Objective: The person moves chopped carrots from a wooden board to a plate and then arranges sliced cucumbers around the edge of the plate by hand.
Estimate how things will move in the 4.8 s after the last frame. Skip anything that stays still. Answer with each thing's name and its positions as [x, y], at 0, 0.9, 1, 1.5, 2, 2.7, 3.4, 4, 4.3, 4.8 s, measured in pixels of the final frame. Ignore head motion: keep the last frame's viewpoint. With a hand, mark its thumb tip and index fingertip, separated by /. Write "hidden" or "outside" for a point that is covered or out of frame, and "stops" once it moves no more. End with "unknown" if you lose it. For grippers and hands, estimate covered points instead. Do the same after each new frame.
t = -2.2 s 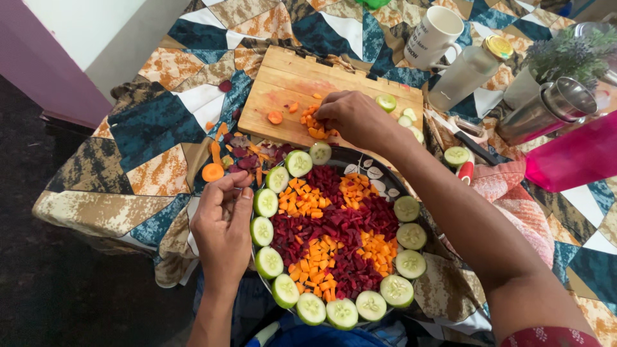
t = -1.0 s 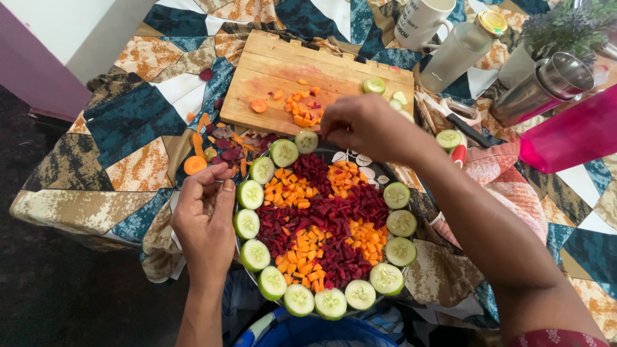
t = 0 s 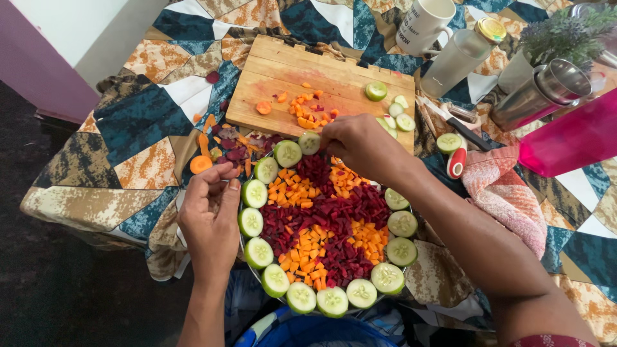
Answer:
handful of chopped carrots: [334, 157] [342, 175] stops
right hand: [327, 150]/[322, 146] [336, 140]/[336, 136] [337, 142]/[336, 139] [331, 144]/[328, 139] [334, 140]/[331, 137] [347, 111]/[341, 105] [324, 105]/[331, 104] [333, 148]/[330, 146] [338, 150]/[333, 147] [342, 152]/[332, 142]

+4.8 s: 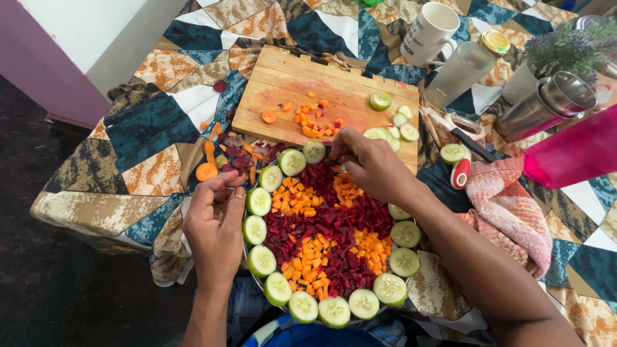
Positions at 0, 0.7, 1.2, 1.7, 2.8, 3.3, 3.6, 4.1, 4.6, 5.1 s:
cucumber slice: [377, 138] [377, 138] [377, 138] [377, 138] [375, 127] [341, 154] [338, 155] stops
right hand: [348, 159]/[338, 149] [360, 152]/[349, 144] [365, 118]/[354, 105] [371, 100]/[363, 95] [377, 123]/[380, 118] [343, 145]/[340, 139] [339, 149]/[335, 141] [351, 126]/[343, 115] [321, 141]/[288, 120] [322, 126]/[313, 119]

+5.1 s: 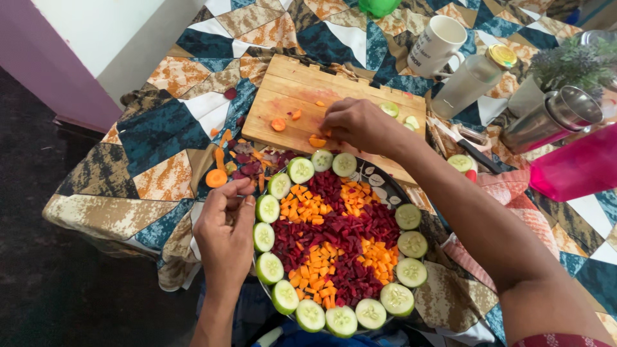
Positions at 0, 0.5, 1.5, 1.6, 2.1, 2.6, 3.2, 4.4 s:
handful of chopped carrots: [330, 129] [366, 125] [365, 172] [357, 178] [354, 185] [347, 193] [354, 185] [354, 185]
right hand: [331, 134]/[322, 128] [365, 130]/[361, 125] [359, 181]/[359, 174] [352, 182]/[352, 174] [357, 189]/[351, 185] [358, 198]/[345, 196] [354, 181]/[351, 176] [370, 179]/[369, 176]

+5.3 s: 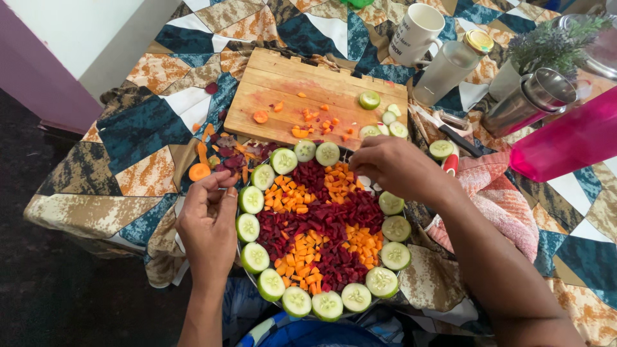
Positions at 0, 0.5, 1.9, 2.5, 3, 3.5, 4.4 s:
cucumber slice: [369, 99] [369, 99] [369, 99] [377, 84] [368, 97] [369, 105] [320, 147]
left hand: [232, 189]/[228, 175] [230, 188]/[226, 172] [235, 167]/[237, 159] stops
right hand: [355, 173]/[353, 169] [370, 167]/[373, 158] [393, 98]/[389, 93] [372, 96]/[373, 72] [362, 104]/[359, 76] [375, 97]/[372, 92] [317, 143]/[317, 137]

